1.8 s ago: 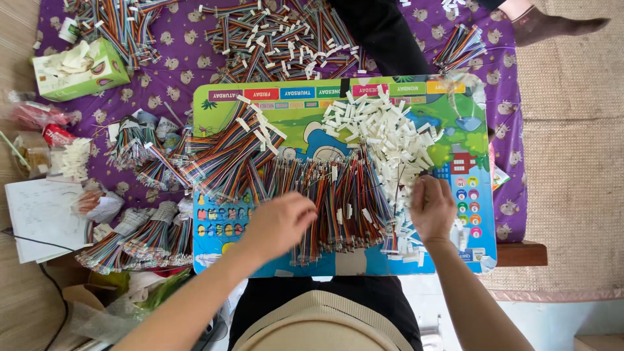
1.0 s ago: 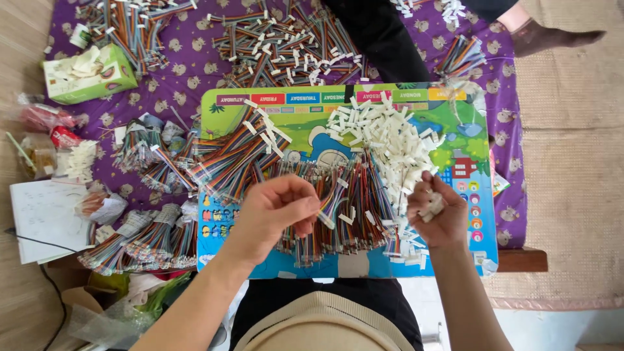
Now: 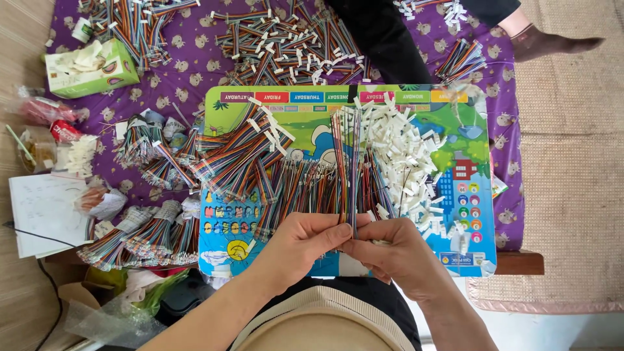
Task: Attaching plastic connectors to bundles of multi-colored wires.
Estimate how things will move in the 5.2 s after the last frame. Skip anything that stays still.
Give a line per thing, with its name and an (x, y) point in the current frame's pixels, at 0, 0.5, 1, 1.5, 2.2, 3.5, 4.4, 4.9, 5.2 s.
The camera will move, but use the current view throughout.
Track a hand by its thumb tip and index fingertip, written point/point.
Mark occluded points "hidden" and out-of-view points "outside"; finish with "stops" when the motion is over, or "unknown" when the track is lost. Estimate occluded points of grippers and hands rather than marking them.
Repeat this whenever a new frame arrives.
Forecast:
multi-colored wire ribbon: (349, 175) (352, 194) (340, 207) (335, 221) (329, 269) (322, 272) (321, 281) stops
handful of white plastic connectors: (382, 263) (384, 257) (390, 260) (387, 284) hidden (396, 249) (393, 286) (390, 287) (388, 285)
left hand: (351, 231)/(368, 229) (362, 246)/(372, 241) (362, 224)/(367, 234) (333, 171)/(346, 173) (368, 248)/(362, 268) (360, 253)/(354, 270) (357, 263)/(365, 265) stops
right hand: (346, 245)/(348, 260) (345, 258)/(348, 272) (349, 265)/(355, 279) (343, 286)/(368, 312) (379, 229)/(360, 223) (367, 234)/(358, 234) (371, 234)/(355, 250) (371, 236)/(356, 261) (372, 235)/(348, 245)

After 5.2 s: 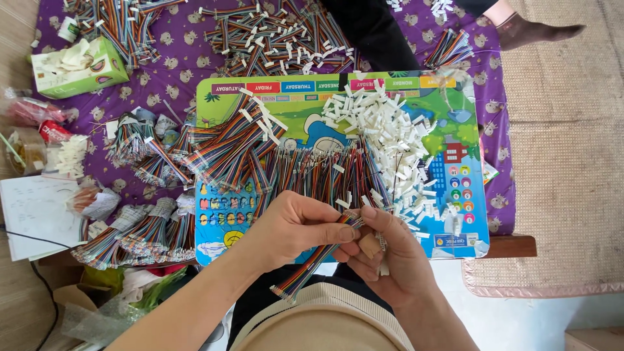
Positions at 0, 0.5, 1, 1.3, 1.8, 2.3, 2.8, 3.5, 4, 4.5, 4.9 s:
multi-colored wire ribbon: (317, 256) (309, 254) (304, 243) (304, 254) (307, 255) (297, 254) (284, 252) (281, 250) (282, 255) (283, 256) (312, 255)
handful of white plastic connectors: (383, 258) (380, 259) (374, 234) (371, 235) (375, 252) (377, 247) (385, 256) (383, 252) (379, 244) (377, 244) (377, 252)
white plastic connector: hidden hidden hidden hidden (350, 229) (342, 235) (348, 242) (344, 241) (344, 242) (344, 239) (342, 251)
left hand: (351, 235)/(358, 236) (350, 231)/(350, 242) (339, 219)/(345, 227) (342, 237)/(346, 245) (343, 241)/(350, 248) (339, 251)/(342, 260) (335, 249)/(332, 260) (332, 250)/(323, 259) (335, 255)/(325, 264) (338, 247)/(328, 260) (331, 256)/(322, 275)
right hand: (367, 211)/(343, 223) (359, 214)/(337, 215) (381, 204)/(347, 192) (362, 206)/(352, 209) (353, 224)/(351, 222) (346, 236)/(337, 231) (354, 244)/(344, 233) (348, 243)/(342, 236) (346, 245)/(345, 238) (347, 240)/(346, 237) (342, 253)/(342, 250)

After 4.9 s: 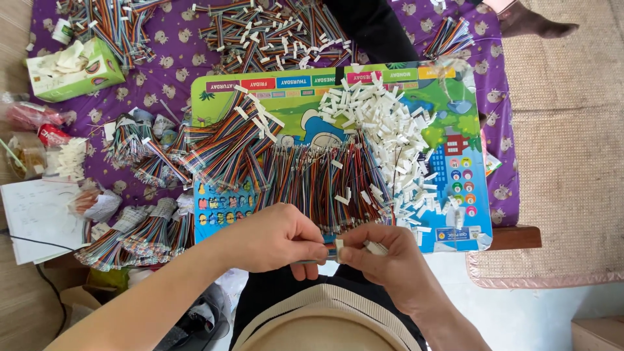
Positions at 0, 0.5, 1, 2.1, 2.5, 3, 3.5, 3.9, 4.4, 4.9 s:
multi-colored wire ribbon: (307, 255) (311, 239) (302, 236) (281, 237) (219, 146) (223, 142) stops
multi-colored wire ribbon: hidden hidden hidden hidden hidden (324, 200) (334, 200) (365, 219) (353, 192) (333, 202)
handful of white plastic connectors: (375, 249) (375, 244) (378, 246) (377, 251) (384, 238) (355, 253) (369, 255) (391, 271) (387, 268) (393, 263)
white plastic connector: (339, 250) (342, 237) (345, 230) (342, 231) (300, 182) (262, 138) stops
left hand: (327, 255)/(319, 274) (330, 239)/(314, 257) (334, 242)/(321, 228) (335, 239)/(326, 243) (265, 150)/(260, 129) (323, 247)/(316, 226) (339, 218)/(341, 223) (295, 174)/(316, 188) (357, 233)/(371, 226) (347, 196)/(356, 201)
right hand: (340, 251)/(340, 248) (345, 237)/(345, 233) (349, 228)/(348, 225) (347, 233)/(348, 229) (384, 199)/(360, 219) (338, 229)/(329, 238) (346, 221)/(345, 229) (366, 244)/(384, 259) (353, 239)/(366, 267) (345, 255)/(343, 267)

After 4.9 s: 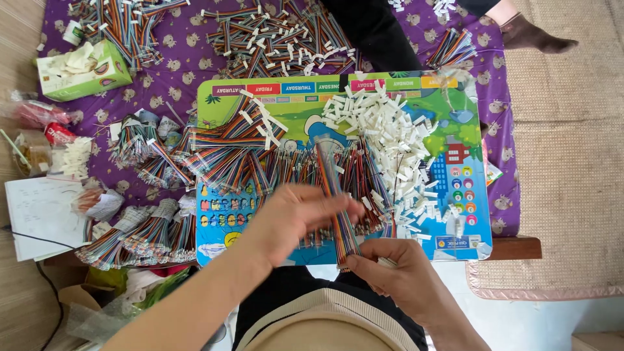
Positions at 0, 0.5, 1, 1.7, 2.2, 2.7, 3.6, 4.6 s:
multi-colored wire ribbon: (336, 207) (333, 260) (323, 266) (316, 266) (314, 255) (315, 260) (306, 260) (290, 259)
handful of white plastic connectors: (394, 269) (401, 264) (396, 267) (392, 265) (386, 265) (382, 245) (385, 242) (399, 259)
white plastic connector: hidden hidden hidden hidden hidden (367, 220) (355, 237) (356, 254)
left hand: (350, 202)/(359, 206) (376, 235)/(366, 251) (364, 240)/(369, 246) (360, 239)/(371, 243) (361, 233)/(360, 248) (354, 245)/(359, 253) (355, 256)/(352, 267) (344, 263)/(337, 273)
right hand: (347, 260)/(344, 272) (372, 208)/(359, 209) (370, 217)/(356, 218) (367, 221)/(358, 227) (381, 211)/(355, 218) (372, 209)/(363, 216) (361, 240)/(351, 222) (360, 260)/(352, 249)

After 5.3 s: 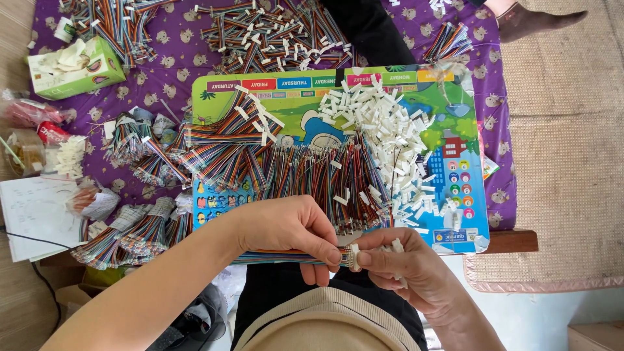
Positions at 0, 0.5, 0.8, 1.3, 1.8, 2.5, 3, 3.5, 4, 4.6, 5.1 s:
multi-colored wire ribbon: (288, 256) (285, 258) (285, 255) (285, 254) (287, 258) (304, 239) (267, 200) (295, 219) (233, 151) hidden hidden
multi-colored wire ribbon: hidden hidden hidden hidden hidden hidden hidden hidden hidden (321, 197) (338, 230)
handful of white plastic connectors: (395, 255) (391, 252) (389, 250) (385, 248) (379, 250) (383, 245) (378, 233) (378, 229) (371, 234) (365, 256) (385, 271)
white plastic connector: (354, 256) (350, 255) (348, 253) (347, 249) (345, 249) (348, 241) (316, 193) (345, 220) (270, 131) hidden hidden
left hand: (341, 262)/(334, 273) (338, 264)/(330, 272) (336, 263)/(330, 269) (337, 258)/(329, 267) (340, 258)/(328, 270) (336, 244)/(320, 256) (309, 200)/(299, 211) (334, 222)/(315, 228) (265, 136)/(262, 151) (319, 233)/(313, 232) (310, 193)/(323, 218)
right hand: (361, 260)/(352, 252) (353, 257)/(348, 251) (351, 257)/(345, 249) (351, 252)/(349, 246) (345, 252)/(345, 247) (352, 245)/(348, 237) (349, 225)/(345, 218) (347, 226)/(344, 223) (361, 199)/(349, 210) (347, 228)/(333, 235) (359, 262)/(372, 268)

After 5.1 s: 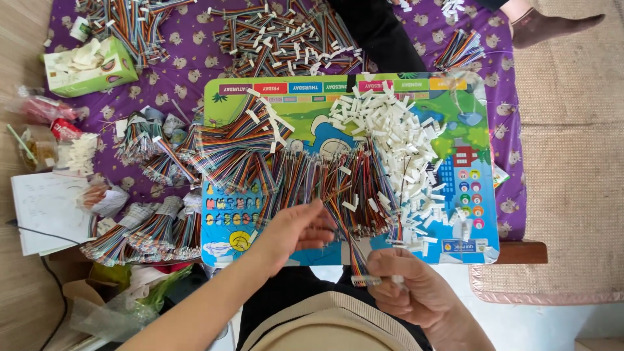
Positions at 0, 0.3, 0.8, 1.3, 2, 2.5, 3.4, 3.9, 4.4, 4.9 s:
multi-colored wire ribbon: (348, 239) (361, 251) (376, 203) (363, 215) (346, 264) (343, 271) (337, 277) (333, 255) (319, 268) (318, 265)
handful of white plastic connectors: (395, 283) (429, 307) (416, 287) (405, 269) (418, 259) (412, 259) (408, 261) (399, 259) (391, 256) (399, 272)
white plastic connector: hidden hidden hidden hidden hidden hidden hidden hidden (375, 233) (361, 246)
left hand: (321, 201)/(333, 225) (310, 198)/(320, 207) (374, 244)/(388, 240) (383, 241)/(387, 240) (387, 233)/(384, 243) (388, 241)/(369, 261) (383, 246)/(384, 253) (372, 236)/(375, 246) (364, 251)/(370, 257) (364, 264)/(371, 267)
right hand: (369, 272)/(382, 278) (400, 294)/(424, 300) (369, 252)/(368, 272) (368, 266)/(375, 283) (402, 217)/(381, 214) (394, 221)/(389, 235) (388, 222)/(371, 224) (397, 215)/(365, 220) (381, 232)/(367, 212) (371, 247)/(361, 244)

